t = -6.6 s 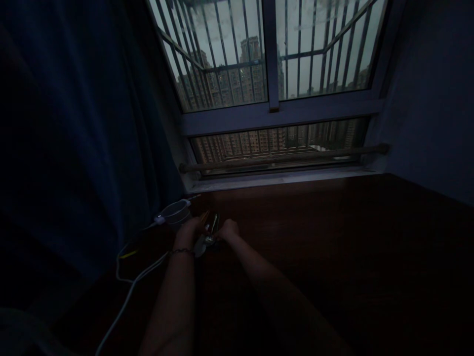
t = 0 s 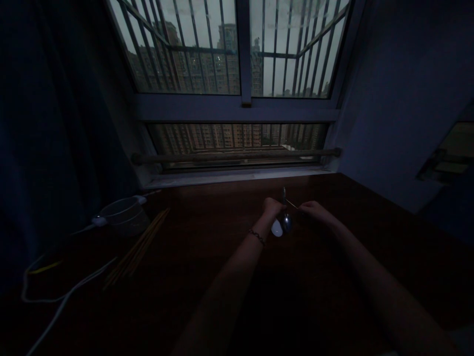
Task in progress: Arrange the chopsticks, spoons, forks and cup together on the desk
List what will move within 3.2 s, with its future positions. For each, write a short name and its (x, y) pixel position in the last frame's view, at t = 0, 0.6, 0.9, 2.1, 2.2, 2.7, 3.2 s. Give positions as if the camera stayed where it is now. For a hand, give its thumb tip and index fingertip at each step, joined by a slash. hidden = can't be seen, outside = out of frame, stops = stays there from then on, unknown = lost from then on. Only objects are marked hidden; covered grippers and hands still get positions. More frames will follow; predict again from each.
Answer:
slender metal spoon: (290, 203) (283, 207) (284, 207) (287, 213) (287, 213) (291, 218) (291, 223)
left hand: (286, 208)/(283, 209) (280, 210)/(275, 210) (284, 213)/(276, 211) (279, 213)/(278, 211) (278, 213)/(278, 211) (274, 197)/(270, 196) (168, 232)/(151, 231)
right hand: (298, 210)/(299, 214) (292, 219)/(293, 221) (293, 220)/(294, 221) (292, 222)/(295, 222) (292, 222)/(295, 222) (291, 213)/(295, 215) (194, 240)/(193, 246)

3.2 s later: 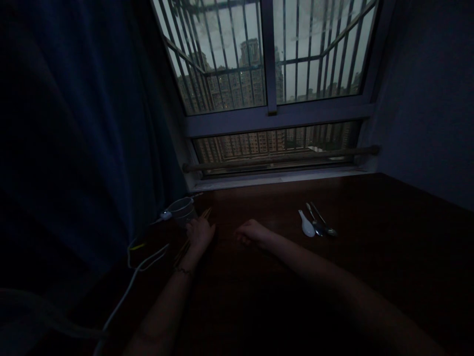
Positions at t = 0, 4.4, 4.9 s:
bunch of wooden chopsticks: (191, 240) (287, 224) (287, 224)
left hand: (214, 225)/(202, 223) (297, 231)/(294, 218) (219, 194)/(211, 194)
right hand: (236, 232)/(236, 236) (306, 224)/(305, 218) unknown

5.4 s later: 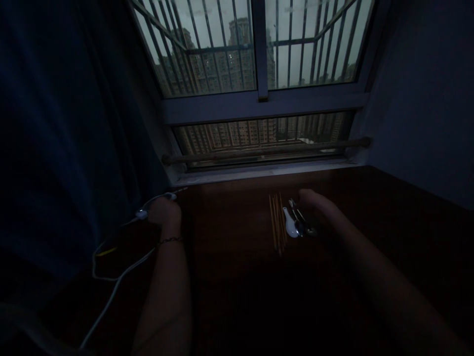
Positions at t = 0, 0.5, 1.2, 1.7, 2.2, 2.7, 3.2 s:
gray cup: (200, 204) (248, 197) (314, 188) (322, 193) stops
right hand: (297, 211)/(300, 206) (284, 195)/(277, 176) (313, 187)/(315, 188) (323, 194)/(324, 194) (327, 198)/(328, 197) (330, 198)/(331, 198) (331, 198)/(327, 194)

